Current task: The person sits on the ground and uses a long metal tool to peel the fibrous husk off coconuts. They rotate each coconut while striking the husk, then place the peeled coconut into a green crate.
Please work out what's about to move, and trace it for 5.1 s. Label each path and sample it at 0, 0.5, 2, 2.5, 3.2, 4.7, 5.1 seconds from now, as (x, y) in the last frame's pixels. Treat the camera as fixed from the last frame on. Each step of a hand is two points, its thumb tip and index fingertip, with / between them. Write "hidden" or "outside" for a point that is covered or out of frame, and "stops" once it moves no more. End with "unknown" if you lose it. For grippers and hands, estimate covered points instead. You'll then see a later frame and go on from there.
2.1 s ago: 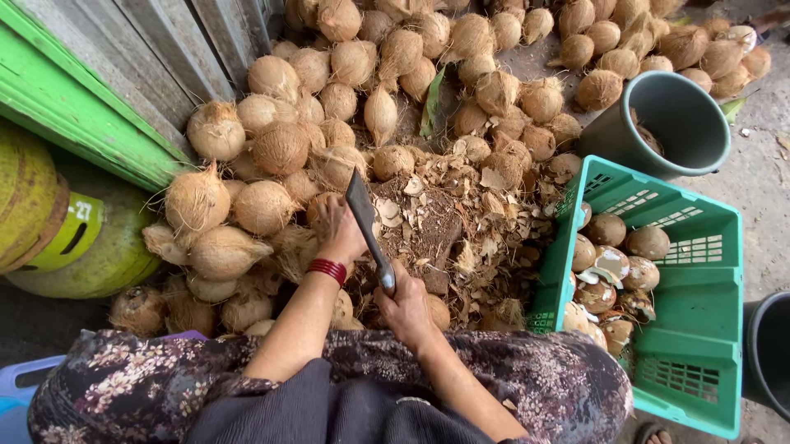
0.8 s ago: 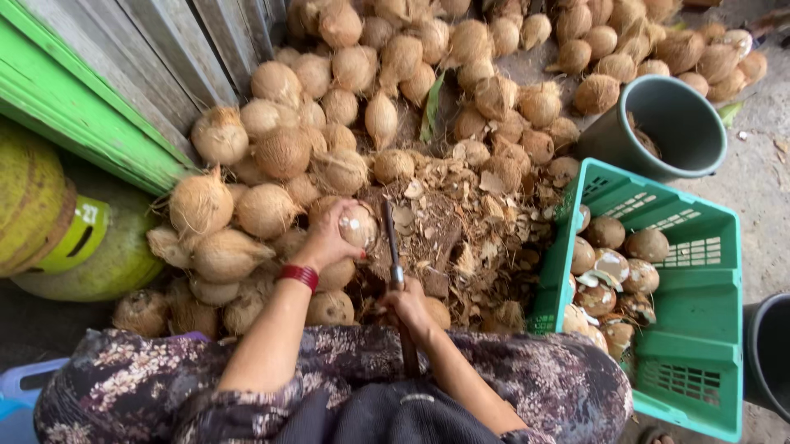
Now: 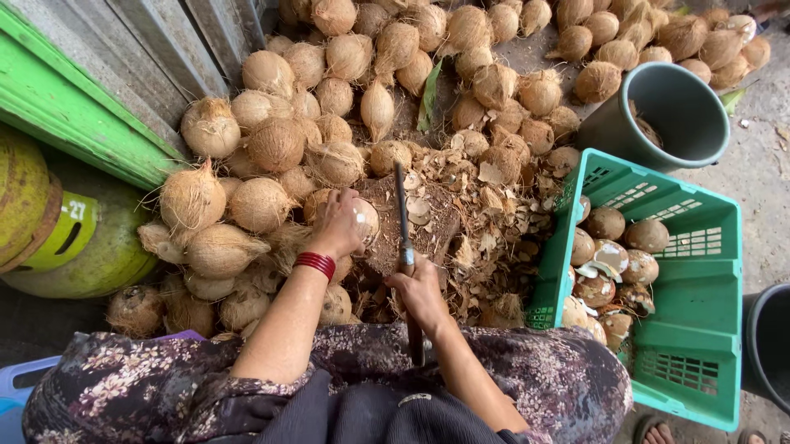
machete with wooden handle: (406, 247) (409, 246) (391, 257) (420, 238) (396, 260) stops
left hand: (367, 249)/(350, 190) (364, 250)/(350, 194) (364, 251)/(352, 195) (354, 233)/(347, 192) (362, 241)/(355, 193) (348, 232)/(360, 191) (379, 238)/(346, 189)
right hand: (396, 275)/(402, 275) (392, 281)/(400, 279) (377, 296)/(383, 286) (394, 277)/(401, 277) (385, 286)/(386, 285) (377, 287)/(384, 281) (388, 288)/(392, 286)

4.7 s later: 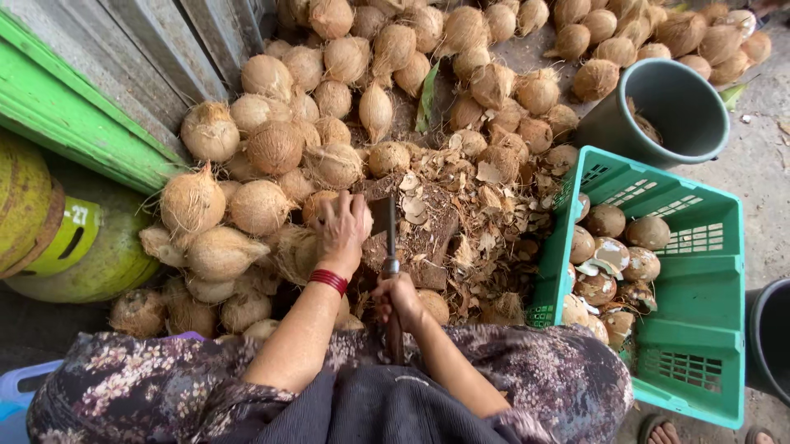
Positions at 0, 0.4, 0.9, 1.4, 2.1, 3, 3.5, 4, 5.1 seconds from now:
left hand: (344, 237)/(355, 197) (375, 243)/(341, 195) (366, 257)/(332, 203) (360, 256)/(356, 200) (363, 259)/(351, 200) (361, 253)/(358, 204) (362, 254)/(353, 203) (359, 258)/(354, 202) (358, 257)/(337, 200)
right hand: (373, 292)/(380, 286) (384, 293)/(388, 291) (380, 296)/(385, 292) (390, 278)/(391, 276) (378, 291)/(377, 288) (388, 293)/(389, 288) (380, 295)/(381, 290) (376, 294)/(381, 286) (385, 294)/(390, 289)

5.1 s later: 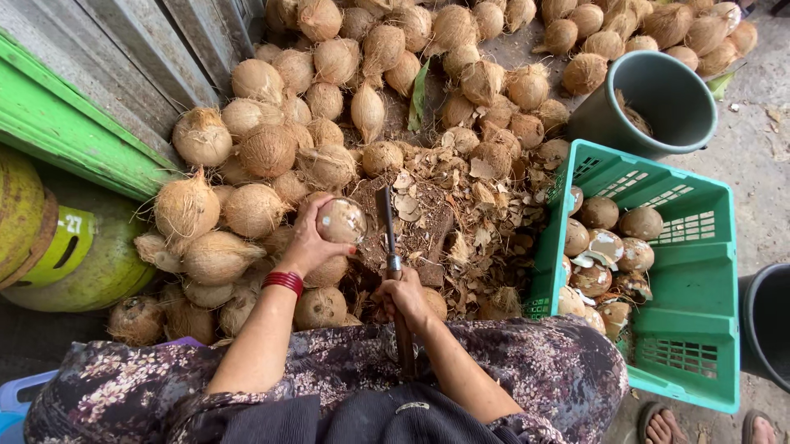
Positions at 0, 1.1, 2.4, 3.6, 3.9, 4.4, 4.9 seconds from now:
machete with wooden handle: (393, 255) (374, 258) (396, 245) (381, 256) (382, 254) (386, 258) (385, 238)
left hand: (352, 254)/(329, 198) (363, 248)/(339, 199) (363, 252)/(345, 195) (357, 251)/(342, 201) (359, 253)/(343, 205) (361, 239)/(350, 200) (359, 246)/(343, 195)
right hand: (381, 290)/(386, 285) (376, 286)/(367, 274) (388, 276)/(393, 276) (365, 285)/(371, 281) (376, 286)/(378, 283) (374, 286)/(379, 278) (383, 283)/(387, 280)

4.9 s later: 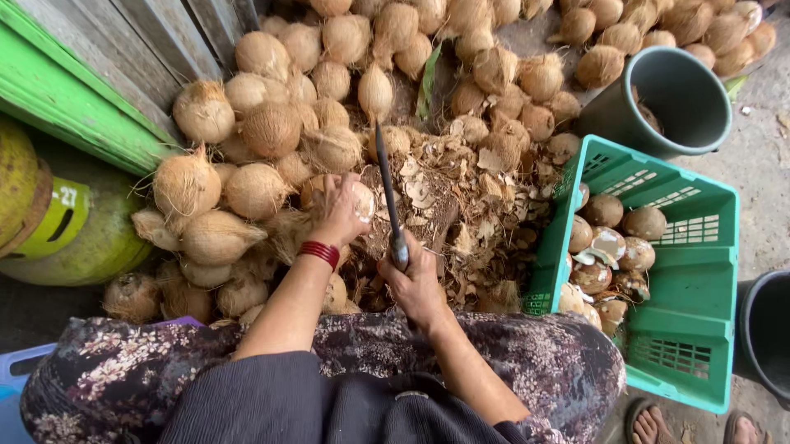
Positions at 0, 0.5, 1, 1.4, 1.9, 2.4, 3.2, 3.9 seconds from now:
machete with wooden handle: (395, 231) (408, 231) (394, 252) (394, 229) (391, 235) (396, 236) (399, 234) (393, 244)
left hand: (366, 237)/(352, 184) (375, 235)/(351, 186) (363, 254)/(364, 194) (366, 248)/(356, 192) (366, 242)/(352, 191) (363, 242)/(352, 183) (362, 240)/(354, 175) (355, 241)/(355, 189)

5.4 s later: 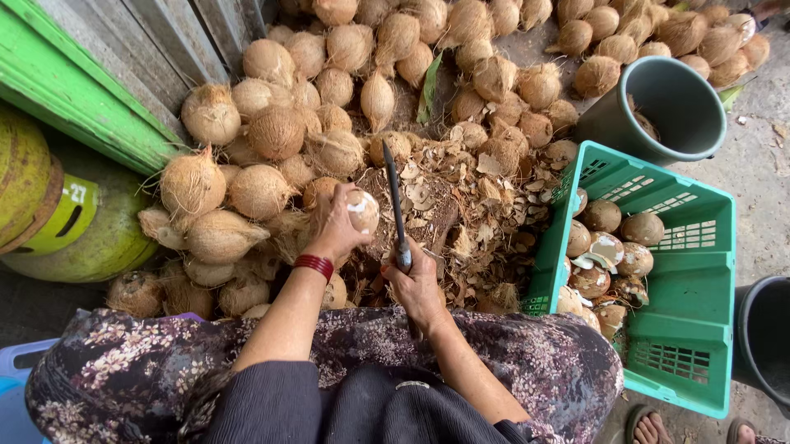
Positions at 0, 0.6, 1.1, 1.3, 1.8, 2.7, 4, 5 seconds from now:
machete with wooden handle: (400, 238) (395, 254) (403, 255) (393, 258) (398, 259) (397, 256) (398, 244) (386, 251)
left hand: (368, 248)/(349, 192) (372, 246)/(352, 190) (365, 249)/(355, 191) (366, 251)/(358, 193) (366, 251)/(355, 180) (368, 219)/(355, 190) (372, 243)/(361, 190) (365, 237)/(360, 187)

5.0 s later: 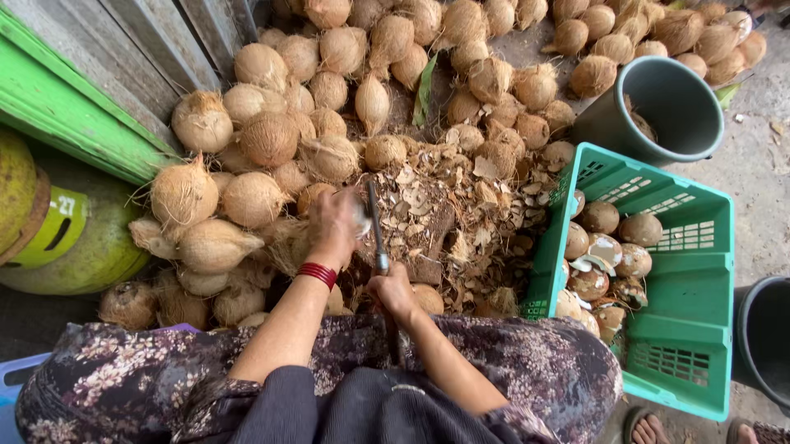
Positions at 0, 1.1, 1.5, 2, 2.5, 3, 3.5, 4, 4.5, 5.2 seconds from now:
machete with wooden handle: (380, 253) (391, 264) (403, 252) (430, 230) (407, 251) (396, 234) (398, 243) (403, 247) stops
left hand: (359, 238)/(353, 188) (371, 241)/(348, 196) (364, 245)/(364, 196) (364, 236)/(372, 199) (364, 251)/(364, 192) stops
right hand: (371, 279)/(377, 274) (380, 293)/(384, 289) (382, 278)/(389, 276) (397, 265)/(401, 265) (392, 286)/(396, 281) (392, 270)/(396, 269) (390, 274)/(396, 272) (385, 268)/(390, 268) (380, 286)/(385, 278) (382, 273)/(383, 269)

